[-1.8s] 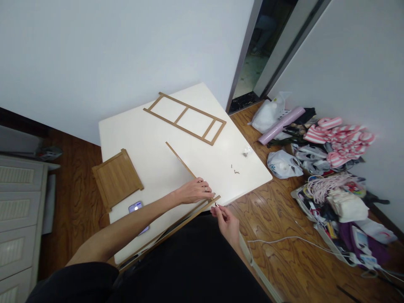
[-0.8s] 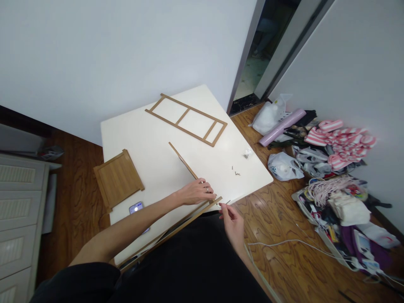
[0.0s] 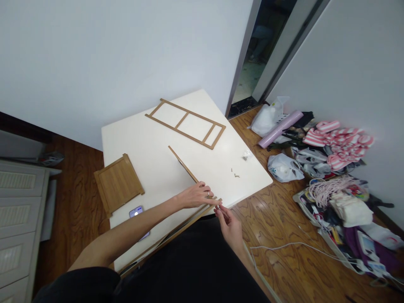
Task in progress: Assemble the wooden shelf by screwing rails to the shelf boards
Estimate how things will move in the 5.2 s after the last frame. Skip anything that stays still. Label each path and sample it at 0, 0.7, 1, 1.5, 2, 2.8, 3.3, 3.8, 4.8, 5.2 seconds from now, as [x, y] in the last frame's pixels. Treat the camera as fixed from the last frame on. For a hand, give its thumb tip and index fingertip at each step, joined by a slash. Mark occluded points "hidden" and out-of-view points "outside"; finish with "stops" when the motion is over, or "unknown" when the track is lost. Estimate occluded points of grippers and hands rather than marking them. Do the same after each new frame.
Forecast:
small metal hex key: [218, 209] [217, 211] [225, 203] [223, 211] stops
left hand: [207, 197]/[220, 203] [211, 199]/[213, 198] stops
right hand: [219, 211]/[218, 205] [219, 212]/[219, 210] [225, 205]/[223, 209] [225, 210]/[226, 210] stops

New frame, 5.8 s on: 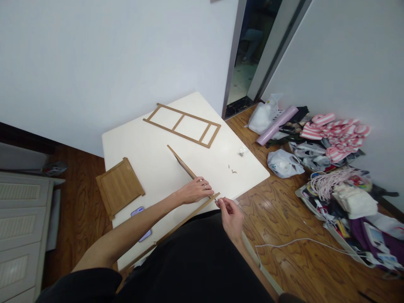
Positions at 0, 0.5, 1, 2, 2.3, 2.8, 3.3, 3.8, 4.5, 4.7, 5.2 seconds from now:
right hand: [220, 202]/[220, 201] [220, 197]/[225, 194] [220, 201]/[218, 197] [217, 201]/[218, 202] [216, 204]/[217, 202] [218, 196]/[216, 203] [218, 201]/[221, 198] [217, 204]/[216, 203] [214, 209]/[215, 202] [213, 203]/[215, 202] [217, 193]/[213, 206]

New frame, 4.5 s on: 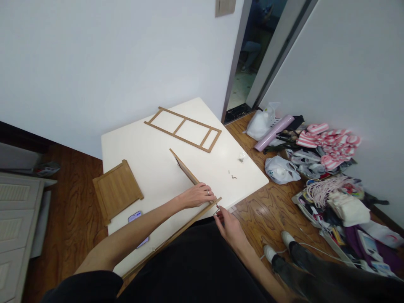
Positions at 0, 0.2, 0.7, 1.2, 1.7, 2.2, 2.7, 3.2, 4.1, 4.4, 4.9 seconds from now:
small metal hex key: [218, 208] [218, 207] [226, 202] [226, 201] [226, 204] [226, 208] [225, 208] [221, 210] [219, 213] [217, 215] [215, 219]
left hand: [208, 198]/[213, 199] [208, 198]/[214, 199] [208, 198]/[214, 200] [210, 199]/[214, 199] [209, 200]/[214, 201] [213, 201]/[224, 206] [216, 199]/[223, 203] [213, 202]/[215, 204] [213, 204]/[215, 205] stops
right hand: [216, 214]/[216, 207] [215, 209]/[217, 208] [219, 198]/[215, 211] [222, 202]/[218, 212] [222, 204]/[217, 213] [225, 207]/[220, 216] [225, 206]/[219, 216] [220, 208]/[224, 213] [221, 214]/[217, 217] [221, 210]/[214, 218] [221, 212]/[214, 219]

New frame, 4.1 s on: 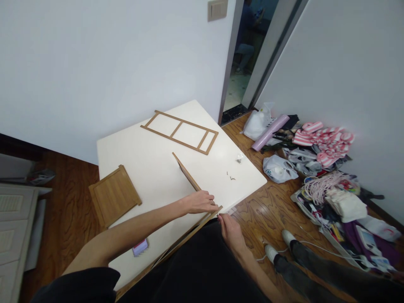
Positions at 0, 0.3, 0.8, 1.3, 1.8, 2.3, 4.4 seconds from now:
long wooden side rail frame: [169, 250] [169, 251] [169, 252] [169, 252] [169, 252] [170, 254] [147, 262]
left hand: [212, 207]/[214, 209] [212, 208]/[213, 209] [213, 209]/[212, 208] [212, 207]/[213, 210] [212, 207]/[214, 208] [212, 208]/[214, 209] [199, 223]/[203, 215]

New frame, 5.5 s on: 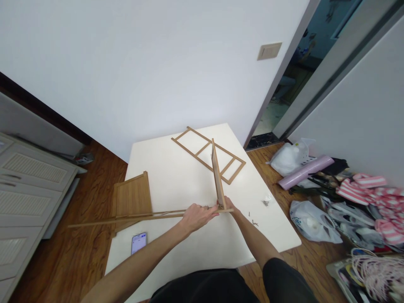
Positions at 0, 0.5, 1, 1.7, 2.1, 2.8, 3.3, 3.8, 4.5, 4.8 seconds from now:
wooden shelf board: [218, 177] [219, 177] [218, 175] [216, 173] [216, 172] [216, 171] [218, 173] [215, 171] stops
long wooden side rail frame: [150, 217] [156, 212] [157, 213] [158, 211] [158, 211] [156, 212] [156, 215] [152, 213] [156, 211] [157, 211]
ladder-shaped wooden frame: [206, 152] [206, 152] [206, 152] [215, 152] [223, 154] stops
left hand: [217, 216]/[214, 208] [223, 213]/[221, 205] [227, 209]/[224, 205] [224, 204]/[223, 202] [226, 204]/[222, 200] [224, 203]/[223, 197] [218, 201]/[223, 195] [218, 200]/[221, 192] [218, 198]/[221, 191] [220, 198]/[222, 192]
right hand: [214, 197]/[218, 205] [215, 197]/[218, 202] [221, 190]/[221, 193] [233, 180]/[235, 181] [235, 188]/[236, 189] [236, 196]/[233, 195] [226, 215]/[224, 209] [222, 211]/[220, 200] [223, 206]/[217, 199] [223, 205]/[217, 198]

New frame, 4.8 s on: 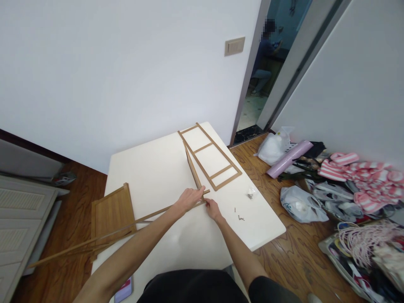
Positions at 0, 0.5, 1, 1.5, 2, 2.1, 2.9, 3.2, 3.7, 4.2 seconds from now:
long wooden side rail frame: [129, 226] [128, 228] [125, 229] [127, 228] [136, 225] [137, 224] [131, 217] stops
small dark screw: [235, 210] [235, 210] [230, 208] [216, 210] [210, 211] [208, 209] [204, 204] stops
left hand: [200, 199]/[202, 193] [201, 197]/[202, 191] [202, 198]/[202, 192] [199, 213]/[197, 212] [206, 197]/[202, 200] [205, 196]/[201, 201] [200, 191]/[201, 200] stops
right hand: [209, 204]/[203, 199] [239, 209]/[239, 213] [231, 208]/[230, 209] [219, 205]/[218, 207] [211, 211]/[211, 211] [210, 210]/[209, 210] [205, 203]/[205, 205] stops

